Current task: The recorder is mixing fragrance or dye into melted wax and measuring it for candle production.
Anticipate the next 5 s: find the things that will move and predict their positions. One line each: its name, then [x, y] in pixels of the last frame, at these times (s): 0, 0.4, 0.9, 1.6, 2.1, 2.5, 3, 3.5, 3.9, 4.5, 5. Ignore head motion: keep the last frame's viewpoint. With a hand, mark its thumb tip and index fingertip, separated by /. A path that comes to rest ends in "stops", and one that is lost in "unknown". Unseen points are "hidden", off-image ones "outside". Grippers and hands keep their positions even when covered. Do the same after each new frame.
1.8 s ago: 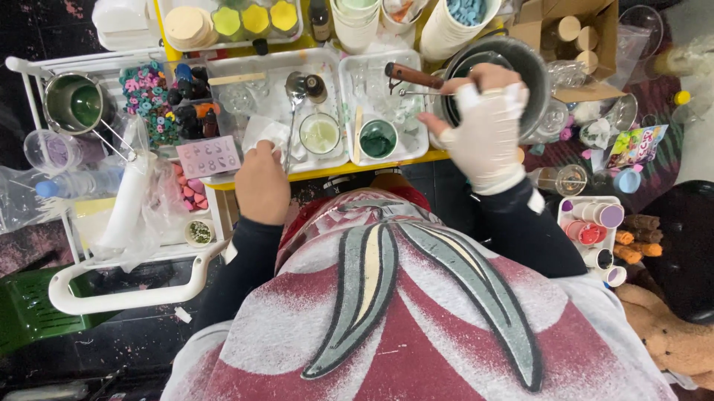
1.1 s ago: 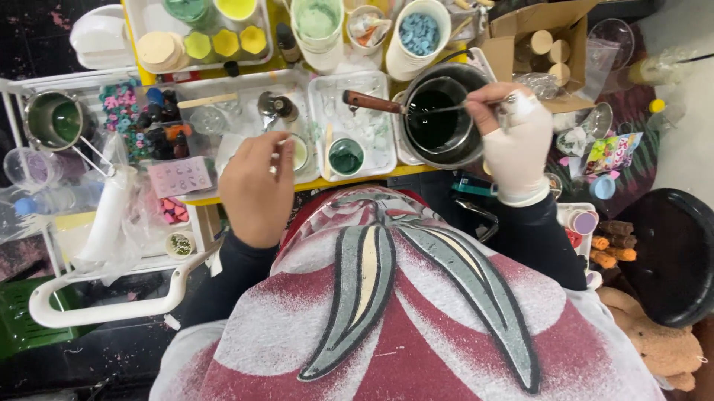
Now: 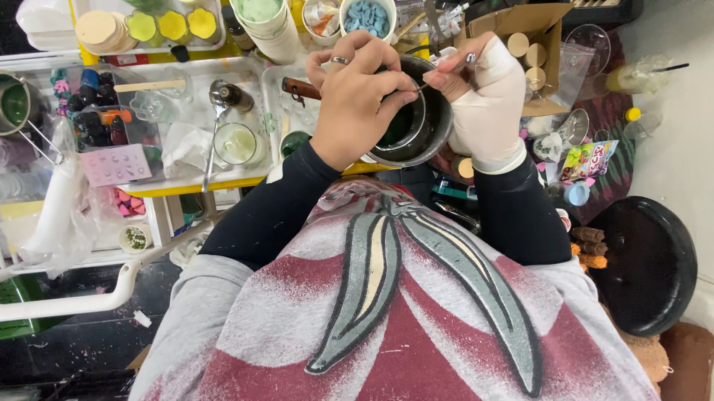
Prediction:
long thin metal stirring spoon: [425, 86] [427, 82] [425, 79] [433, 88] [427, 86] [428, 87] [428, 86] [428, 88] [422, 91] [362, 158] [363, 165]
left hand: [412, 96]/[408, 94] [407, 109]/[400, 106] [400, 117]/[394, 114] [354, 145]/[354, 117] [334, 163]/[328, 135] [338, 140]/[319, 74] [327, 140]/[352, 64] [343, 171]/[420, 58] [292, 115]/[277, 87] [281, 109]/[277, 83] [302, 106]/[318, 88]
right hand: [428, 74]/[450, 70] [436, 57]/[456, 55] [436, 44]/[460, 37] [468, 66]/[485, 66] [457, 70]/[475, 68] [458, 70]/[474, 68] [457, 69]/[475, 67] [458, 69]/[476, 68] [459, 91]/[465, 85] [367, 206]/[379, 179] [368, 251]/[362, 220]

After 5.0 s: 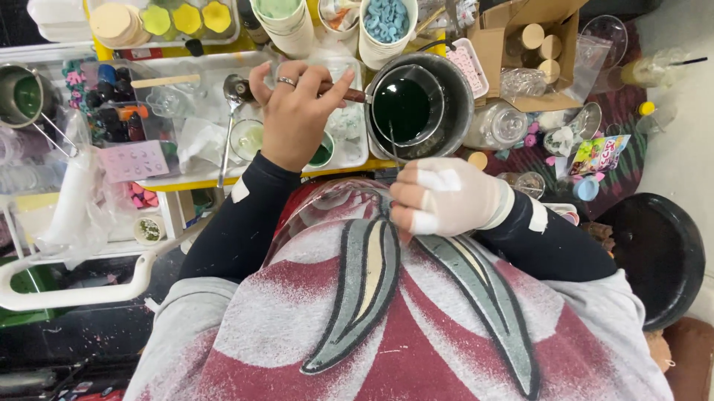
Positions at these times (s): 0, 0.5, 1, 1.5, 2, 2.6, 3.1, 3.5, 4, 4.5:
long thin metal stirring spoon: [395, 157] [443, 147] [438, 136] [425, 133] [436, 135] [447, 135] [432, 143] [429, 133] [452, 108] [461, 114]
small steel wax pot with wooden handle: [406, 105] [406, 105] [406, 105] [406, 105] [406, 105] [406, 105] [406, 105] [406, 105] [401, 100] [387, 96]
left hand: [330, 96]/[347, 78] [337, 96]/[357, 78] [333, 89]/[333, 43] [341, 113]/[329, 55] [385, 113]/[370, 68] [398, 111]/[399, 118] [401, 116]/[396, 113] [386, 90]/[379, 92] [348, 98]/[331, 79] [340, 107]/[320, 89]
right hand: [398, 244]/[394, 213] [450, 176]/[464, 173] [469, 152]/[459, 153] [446, 158]/[443, 152] [465, 155]/[460, 152] [483, 155]/[476, 153] [453, 164]/[452, 163] [442, 153]/[445, 155] [508, 122]/[492, 116] [544, 111]/[526, 108]

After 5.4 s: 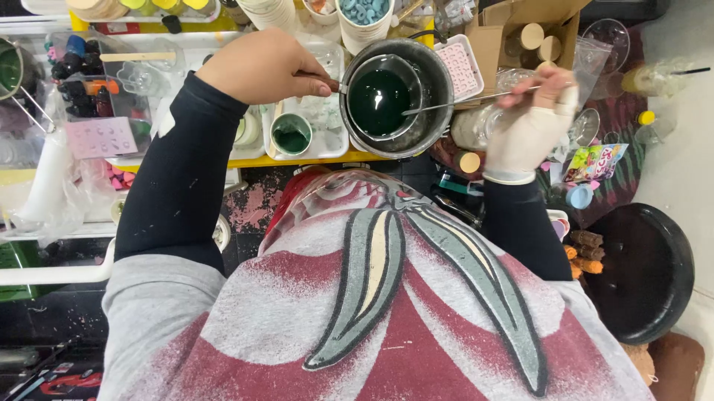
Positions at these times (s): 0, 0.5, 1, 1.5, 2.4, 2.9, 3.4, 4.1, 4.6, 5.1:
long thin metal stirring spoon: [471, 99] [468, 93] [469, 99] [473, 106] [531, 94] [518, 101] [516, 110] [529, 112] [533, 113] [519, 109]
small steel wax pot with wooden handle: [383, 97] [385, 96] [385, 100] [387, 102] [377, 93] [404, 89] [408, 78] [418, 55] [451, 86] [412, 83]
left hand: [329, 91]/[327, 78] [318, 79]/[317, 75] [328, 85]/[313, 79] [338, 102]/[316, 107] [322, 101]/[299, 114] [351, 89]/[321, 104] [355, 73]/[325, 84] [350, 58]/[325, 66] [402, 89]/[368, 100] [359, 82]/[328, 96]
right hand: [563, 76]/[542, 74] [555, 74]/[536, 73] [553, 82]/[534, 79] [560, 103]/[537, 96] [644, 108]/[623, 100] [623, 117]/[593, 115] [612, 129]/[586, 127] [630, 132]/[602, 130] [630, 130]/[599, 135] [614, 121]/[590, 120]

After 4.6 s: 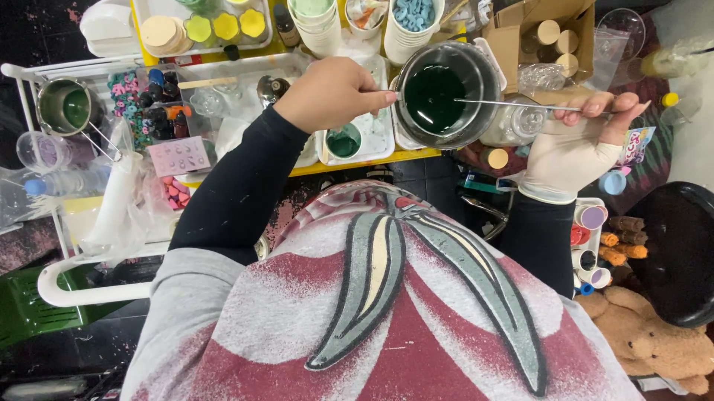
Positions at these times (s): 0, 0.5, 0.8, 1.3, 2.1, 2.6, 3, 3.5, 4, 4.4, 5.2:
long thin metal stirring spoon: [538, 106] [523, 104] [529, 105] [551, 103] [535, 106] [460, 140] [413, 132] [401, 117] [389, 119] stops
small steel wax pot with wooden handle: [442, 91] [403, 93] [372, 81] [448, 91] [398, 96] [356, 49] [325, 45] [292, 56] [227, 60] [214, 69] [219, 69]
left hand: [395, 99]/[366, 113] [353, 98]/[326, 113] [320, 93]/[296, 104] [393, 102]/[371, 107] [347, 105]/[323, 115] [301, 77]/[283, 89] [265, 82]/[256, 111] [237, 105]/[235, 128] [177, 119]/[190, 139] [167, 126]/[177, 145] [171, 128]/[181, 147]
right hand: [643, 113]/[609, 121] [622, 106]/[596, 107] [622, 106]/[596, 108] [651, 110]/[619, 119] [636, 110]/[608, 112] [541, 201]/[494, 181] [401, 194]/[403, 183] [385, 170]/[389, 160] [305, 146]/[333, 85] [298, 136]/[322, 88] [308, 141]/[319, 85]

